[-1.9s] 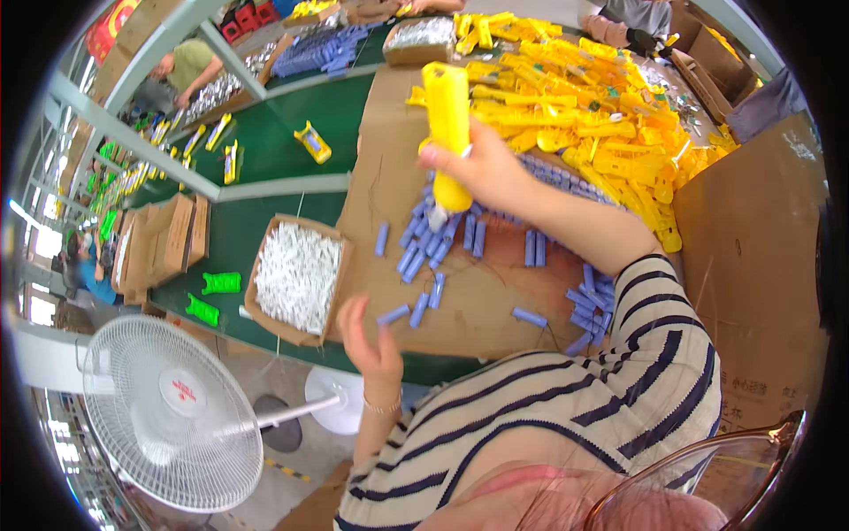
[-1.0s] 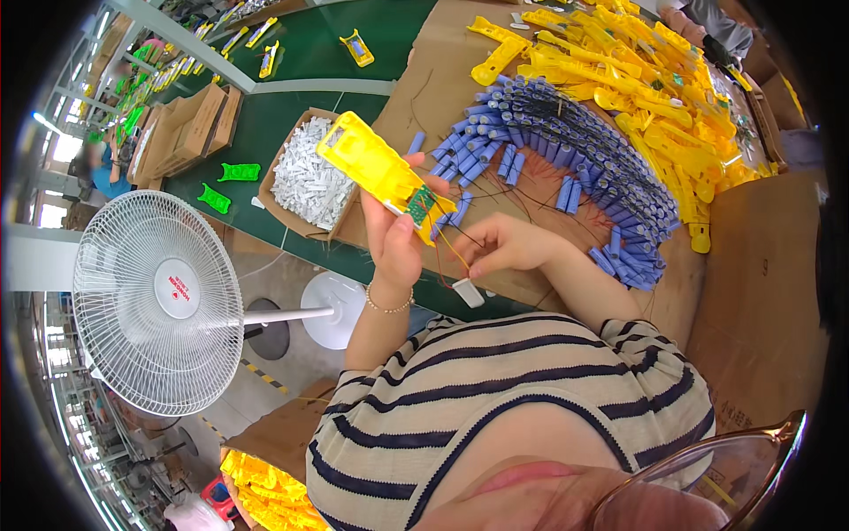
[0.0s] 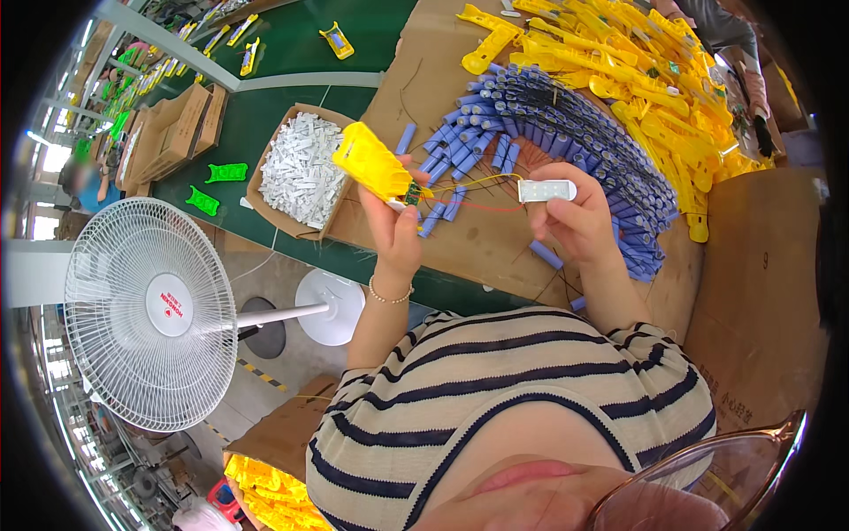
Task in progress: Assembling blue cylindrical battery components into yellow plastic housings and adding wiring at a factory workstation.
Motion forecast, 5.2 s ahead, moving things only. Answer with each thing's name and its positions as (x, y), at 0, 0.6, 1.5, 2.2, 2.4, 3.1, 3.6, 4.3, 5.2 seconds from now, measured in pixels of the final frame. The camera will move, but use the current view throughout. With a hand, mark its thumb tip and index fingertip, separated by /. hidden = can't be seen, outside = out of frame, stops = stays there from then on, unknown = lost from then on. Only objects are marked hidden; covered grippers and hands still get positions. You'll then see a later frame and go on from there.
yellow plastic housing with wired circuit board: (379, 169) (457, 182) (478, 201) (474, 193) (459, 179) (436, 185) (423, 206) (451, 195) (454, 182)
left hand: (414, 208)/(384, 158) (449, 229)/(450, 174) (467, 247)/(481, 202) (468, 211)/(487, 200) (456, 205)/(466, 181) (444, 205)/(444, 185) (429, 218)/(429, 203) (460, 213)/(460, 194) (465, 212)/(452, 187)
right hand: (546, 205)/(527, 177) (506, 184)/(495, 183) (499, 181)/(500, 150) (488, 172)/(485, 156) (479, 196)/(483, 187) (460, 222)/(468, 224) (500, 161)/(494, 155) (484, 194)/(468, 171) (473, 192)/(477, 168)

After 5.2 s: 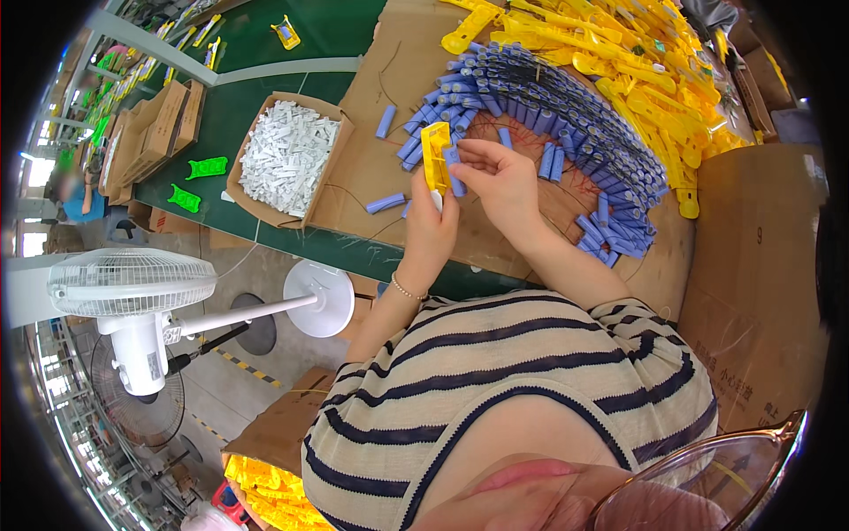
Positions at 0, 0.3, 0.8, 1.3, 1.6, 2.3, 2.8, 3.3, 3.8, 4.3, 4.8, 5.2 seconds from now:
yellow plastic housing with wired circuit board: (436, 162) (436, 163) (451, 189) (411, 205) (357, 233) (336, 246) (334, 242) (381, 208) (404, 203) (340, 15) (318, 22) (318, 22)
blue cylindrical battery: (454, 173) (451, 171) (449, 171) (402, 192) (346, 225) (324, 238) (322, 234) (380, 204) (406, 189) (342, 12) (319, 20) (319, 20)
small white plastic piece: hidden hidden hidden hidden hidden hidden (335, 131) (385, 163) hidden hidden hidden hidden
left hand: (449, 192)/(435, 167) (454, 192)/(437, 165) (450, 192)/(456, 175) (423, 200)/(424, 177) (367, 229)/(367, 210) (354, 237)/(351, 217) (357, 234)/(352, 215) (417, 208)/(407, 186) (391, 214)/(404, 193) (412, 235)/(395, 210) (406, 239)/(393, 216) (400, 234)/(386, 211)
right hand: (457, 170)/(460, 146) (455, 169)/(459, 151) (442, 158)/(437, 162) (410, 181)/(406, 170) (333, 117)/(329, 110) (344, 131)/(342, 128) (343, 125)/(334, 127) (400, 162)/(397, 156) (421, 142)/(402, 137) (361, 22)/(362, 24) (381, 23)/(387, 25) (615, 21)/(618, 20)

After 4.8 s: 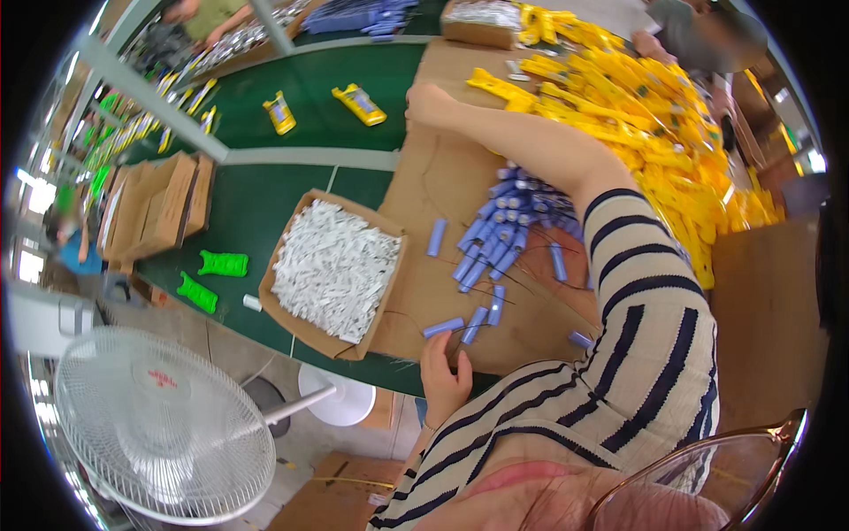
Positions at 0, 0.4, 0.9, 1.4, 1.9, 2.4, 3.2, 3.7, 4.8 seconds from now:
yellow plastic housing with wired circuit board: hidden hidden hidden (635, 65) (484, 371) (450, 349) (448, 302) (489, 296) (546, 316)
left hand: (461, 354)/(448, 333) (455, 350)/(442, 329) (446, 349)/(434, 328) (443, 350)/(423, 332) (546, 396)/(464, 306) (505, 363)/(476, 311) (475, 325)/(452, 279) (487, 321)/(484, 283) (533, 338)/(538, 314)
right hand: (416, 109)/(421, 112) (634, 101)/(635, 98) (610, 108)/(597, 92) (641, 55)/(634, 48) (508, 288)/(493, 296) (483, 304)/(459, 314) (604, 305)/(581, 287) (608, 312)/(600, 304) (572, 270)/(575, 243)

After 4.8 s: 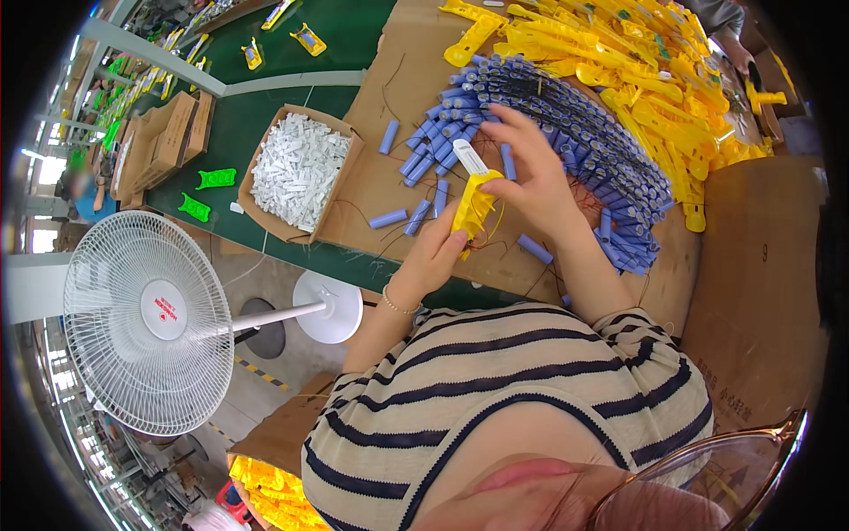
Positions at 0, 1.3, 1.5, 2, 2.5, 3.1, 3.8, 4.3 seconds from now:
yellow plastic housing with wired circuit board: (475, 206) (450, 197) (447, 191) (430, 188) (413, 183) (415, 206) (411, 214) (410, 218)
left hand: (463, 230)/(475, 209) (464, 219)/(451, 182) (457, 213)/(448, 177) (434, 209)/(438, 181) (416, 205)/(420, 177) (415, 217)/(420, 194) (417, 221)/(410, 191) (419, 228)/(412, 198)
right hand: (499, 159)/(500, 130) (467, 198)/(470, 167) (472, 200)/(472, 186) (455, 218)/(454, 209) (450, 223)/(452, 219) (449, 242)/(448, 235) (438, 238)/(434, 230) (456, 166)/(453, 160)

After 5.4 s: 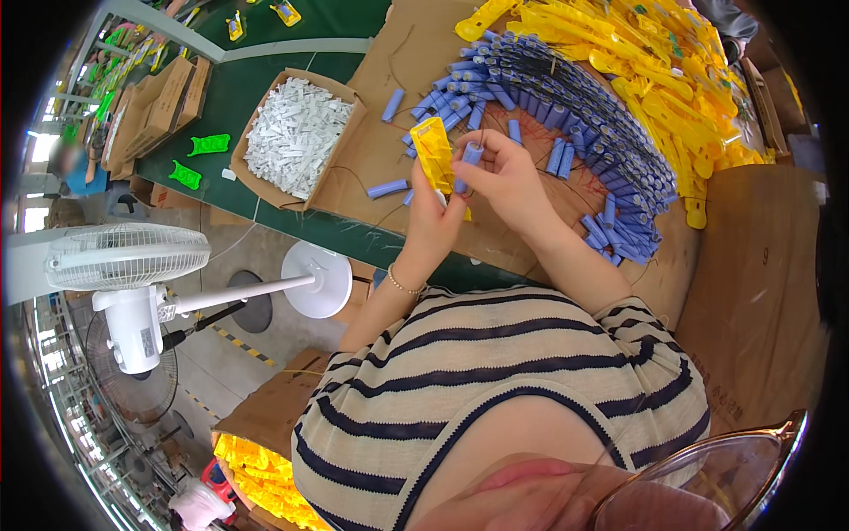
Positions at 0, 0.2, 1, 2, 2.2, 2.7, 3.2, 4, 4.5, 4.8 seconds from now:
yellow plastic housing with wired circuit board: (438, 162) (438, 161) (457, 192) (377, 214) (356, 225) (338, 227) (351, 213) (399, 174) (409, 174) (418, 194)
blue cylindrical battery: (467, 167) (466, 169) (456, 169) (368, 197) (345, 209) (329, 214) (343, 198) (412, 183) (420, 186) (421, 188)
small white plastic piece: hidden hidden hidden hidden hidden (330, 99) (396, 117) (411, 148) stops
left hand: (459, 189)/(439, 150) (462, 192)/(437, 148) (457, 194)/(461, 163) (386, 207)/(389, 191) (370, 215)/(372, 201) (357, 216)/(357, 202) (372, 203)/(370, 187) (429, 193)/(412, 173) (438, 195)/(412, 175) (442, 200)/(432, 181)
right hand: (457, 167)/(456, 147) (455, 178)/(455, 154) (446, 162)/(439, 155) (345, 102)/(346, 99) (341, 105)/(340, 103) (339, 102)/(334, 98) (390, 133)/(384, 124) (431, 149)/(433, 144) stops

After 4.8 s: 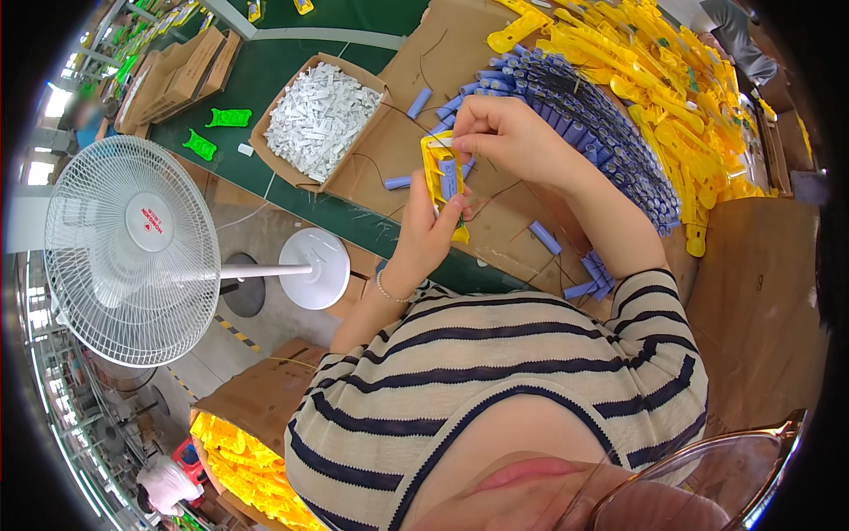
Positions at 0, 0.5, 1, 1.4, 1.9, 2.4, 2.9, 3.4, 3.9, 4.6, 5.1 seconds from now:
yellow plastic housing with wired circuit board: (444, 183) (447, 182) (447, 182) (452, 188) (435, 96) outside (368, 6) stops
blue cylindrical battery: (448, 178) (451, 176) (451, 177) (456, 181) (457, 78) outside (372, 5) stops
yellow plastic housing with wired circuit board: hidden hidden hidden hidden hidden hidden (562, 6) outside outside (290, 173) (329, 232)
left hand: (460, 197)/(453, 178) (463, 195)/(448, 178) (459, 194)/(452, 176) (461, 199)/(453, 184) (370, 200)/(366, 163) (469, 236)/(469, 201) (431, 232)/(429, 205) (426, 233)/(424, 207) (426, 230)/(424, 204) (283, 195)/(315, 125) (341, 295)/(365, 194)
right hand: (458, 146)/(463, 144) (461, 143)/(467, 141) (459, 145)/(462, 144) (464, 142)/(468, 135) (484, 62)/(470, 60) outside (587, 4)/(590, 5) (570, 16)/(574, 9) (571, 1)/(579, 4) (415, 231)/(388, 174) (446, 318)/(425, 306)

